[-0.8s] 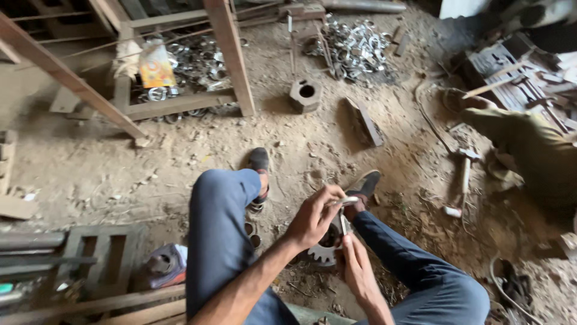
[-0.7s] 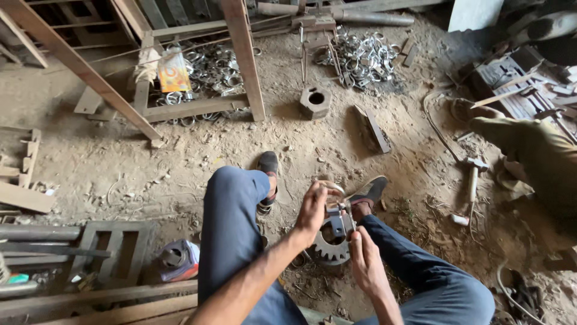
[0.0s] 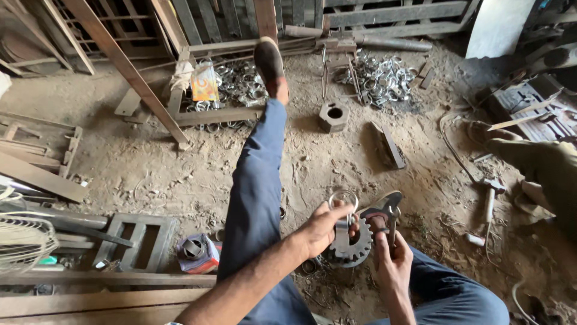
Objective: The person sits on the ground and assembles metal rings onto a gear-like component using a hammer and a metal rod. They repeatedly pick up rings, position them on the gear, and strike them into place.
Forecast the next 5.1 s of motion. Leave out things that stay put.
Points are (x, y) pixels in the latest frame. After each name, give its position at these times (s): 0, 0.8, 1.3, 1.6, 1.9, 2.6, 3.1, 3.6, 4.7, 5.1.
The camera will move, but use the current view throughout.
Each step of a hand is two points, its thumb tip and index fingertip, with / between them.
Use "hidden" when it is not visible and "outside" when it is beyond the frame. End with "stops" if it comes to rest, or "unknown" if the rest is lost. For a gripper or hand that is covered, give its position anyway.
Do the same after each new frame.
metal ring clamp with bolted bracket: (343, 219) (353, 219) (350, 221) (348, 226) (350, 234) (339, 206) (351, 216) (328, 225) (331, 227) (330, 216)
small open-end wrench: (392, 230) (387, 232) (376, 225) (371, 234) (367, 235) (350, 234) (350, 243) (359, 229) (352, 242) (343, 244)
left hand: (351, 209)/(349, 205) (350, 211)/(357, 206) (350, 206)/(360, 205) (351, 212)/(360, 215) (356, 218)/(360, 227) (328, 198)/(336, 200) (353, 218)/(349, 211) (325, 206)/(327, 213) (337, 211)/(341, 219) (331, 207)/(328, 213)
right hand: (382, 235)/(377, 236) (389, 237)/(388, 238) (381, 233)/(384, 226) (374, 239)/(375, 230) (372, 240)/(374, 230) (351, 239)/(351, 239) (355, 244)/(337, 248) (362, 236)/(361, 231) (351, 245)/(359, 232) (343, 252)/(349, 240)

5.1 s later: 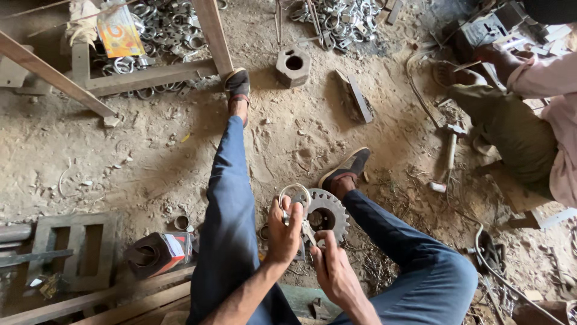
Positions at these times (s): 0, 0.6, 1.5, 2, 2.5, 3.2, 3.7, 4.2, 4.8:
metal ring clamp with bolted bracket: (296, 215) (295, 215) (300, 204) (310, 211) (310, 207) (307, 203) (311, 205) (314, 209) (324, 219)
small open-end wrench: (313, 241) (314, 240) (317, 233) (366, 211) (351, 217) (360, 212) (359, 211) (353, 210) (349, 229)
left hand: (296, 204)/(293, 209) (313, 210)/(293, 210) (310, 207)/(297, 202) (317, 214)/(304, 197) (318, 211)/(309, 194) (315, 214)/(311, 196) (314, 210)/(310, 198) (320, 215)/(313, 201) (322, 225)/(324, 196)
right hand: (314, 251)/(318, 234) (316, 248)/(313, 225) (323, 239)/(314, 256) (366, 219)/(351, 228) (341, 223)/(341, 229) (355, 218)/(350, 210) (353, 217)/(351, 209) (354, 218)/(357, 204) (356, 245)/(353, 226)

